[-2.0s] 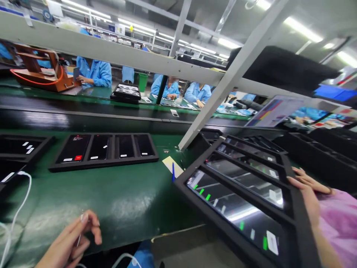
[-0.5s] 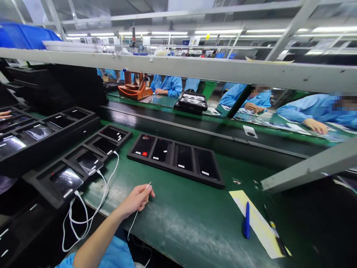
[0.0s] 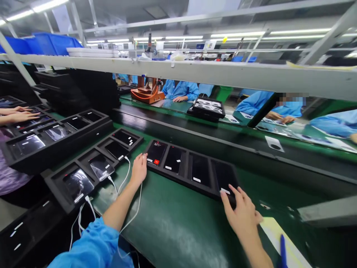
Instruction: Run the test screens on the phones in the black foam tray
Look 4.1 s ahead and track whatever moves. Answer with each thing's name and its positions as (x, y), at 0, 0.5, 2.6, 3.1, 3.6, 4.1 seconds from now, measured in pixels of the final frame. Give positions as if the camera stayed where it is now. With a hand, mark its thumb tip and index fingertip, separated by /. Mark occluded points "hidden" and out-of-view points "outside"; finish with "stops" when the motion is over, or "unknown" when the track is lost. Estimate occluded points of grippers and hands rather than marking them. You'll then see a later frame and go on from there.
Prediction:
black foam tray of phones: (189, 168) (185, 167) (196, 211) stops
white charging cable: (138, 205) (144, 201) (136, 167) (147, 178) (152, 174) hidden
left hand: (144, 155)/(148, 154) (146, 161)/(148, 160) (141, 167)/(144, 174) (150, 176)/(153, 178) (151, 176)/(154, 175) (163, 183)/(160, 178)

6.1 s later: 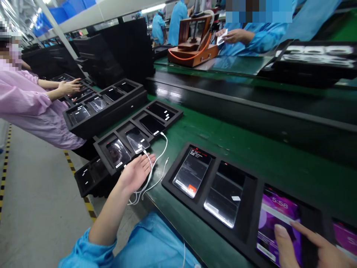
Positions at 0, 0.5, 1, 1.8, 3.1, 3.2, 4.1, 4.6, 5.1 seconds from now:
black smartphone: (192, 172) (192, 172) (187, 174) (190, 183) (187, 180) (187, 180) (187, 179) (187, 180) (184, 181)
white charging cable: (151, 167) (145, 192) (143, 193) (139, 195) stops
left hand: (142, 156)/(147, 154) (148, 146)/(148, 159) unknown

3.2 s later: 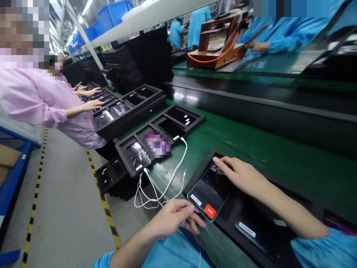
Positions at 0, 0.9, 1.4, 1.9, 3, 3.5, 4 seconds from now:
black smartphone: (211, 191) (211, 189) (211, 190) (209, 191) (218, 190) stops
white charging cable: (158, 203) (156, 200) (156, 201) (156, 200) (166, 213) stops
left hand: (197, 205)/(196, 216) (196, 204)/(197, 215) (195, 204)/(196, 215) (204, 210)/(201, 222) unknown

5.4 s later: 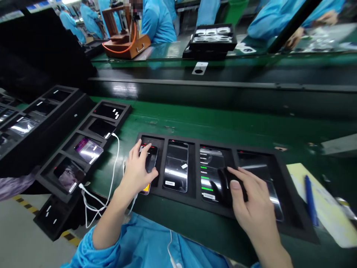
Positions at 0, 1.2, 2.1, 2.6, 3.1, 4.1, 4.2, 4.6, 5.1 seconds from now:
left hand: (152, 167)/(151, 146) (187, 173)/(189, 163) (187, 173)/(189, 164) (187, 174)/(190, 164) (187, 174)/(190, 165) (193, 177)/(193, 167) (206, 189)/(205, 173) (225, 218)/(219, 194) (224, 219)/(217, 196)
right hand: (232, 183)/(226, 170) (279, 205)/(265, 189) (279, 189)/(271, 174) (275, 191)/(258, 180) (281, 194)/(269, 183) (288, 198)/(267, 194) (285, 197)/(267, 186) (285, 197)/(265, 189) (284, 197)/(266, 186)

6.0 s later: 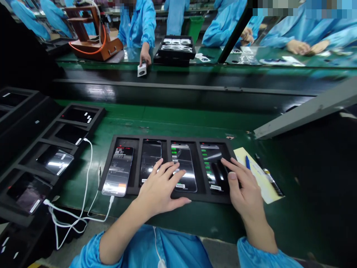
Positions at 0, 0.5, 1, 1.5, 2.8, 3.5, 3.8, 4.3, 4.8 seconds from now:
left hand: (191, 202)/(186, 174) (190, 202)/(187, 176) (190, 201)/(186, 178) (190, 201)/(186, 178) (189, 199)/(185, 176) (187, 197)/(185, 181) (188, 197)/(186, 181) (188, 199)/(187, 184) (189, 199)/(187, 181)

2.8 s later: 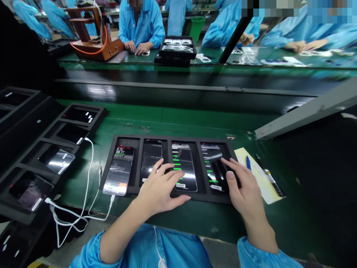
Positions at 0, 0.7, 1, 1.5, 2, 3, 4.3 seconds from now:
left hand: (189, 198)/(185, 176) (187, 196)/(185, 180) (188, 197)/(186, 181) (188, 199)/(187, 184) (189, 199)/(187, 181) (191, 204)/(187, 173) (192, 203)/(184, 170)
right hand: (227, 173)/(221, 161) (226, 174)/(221, 162) (226, 173)/(221, 162) (228, 174)/(217, 169) (226, 174)/(217, 168) (225, 174)/(217, 166) (225, 174)/(219, 163)

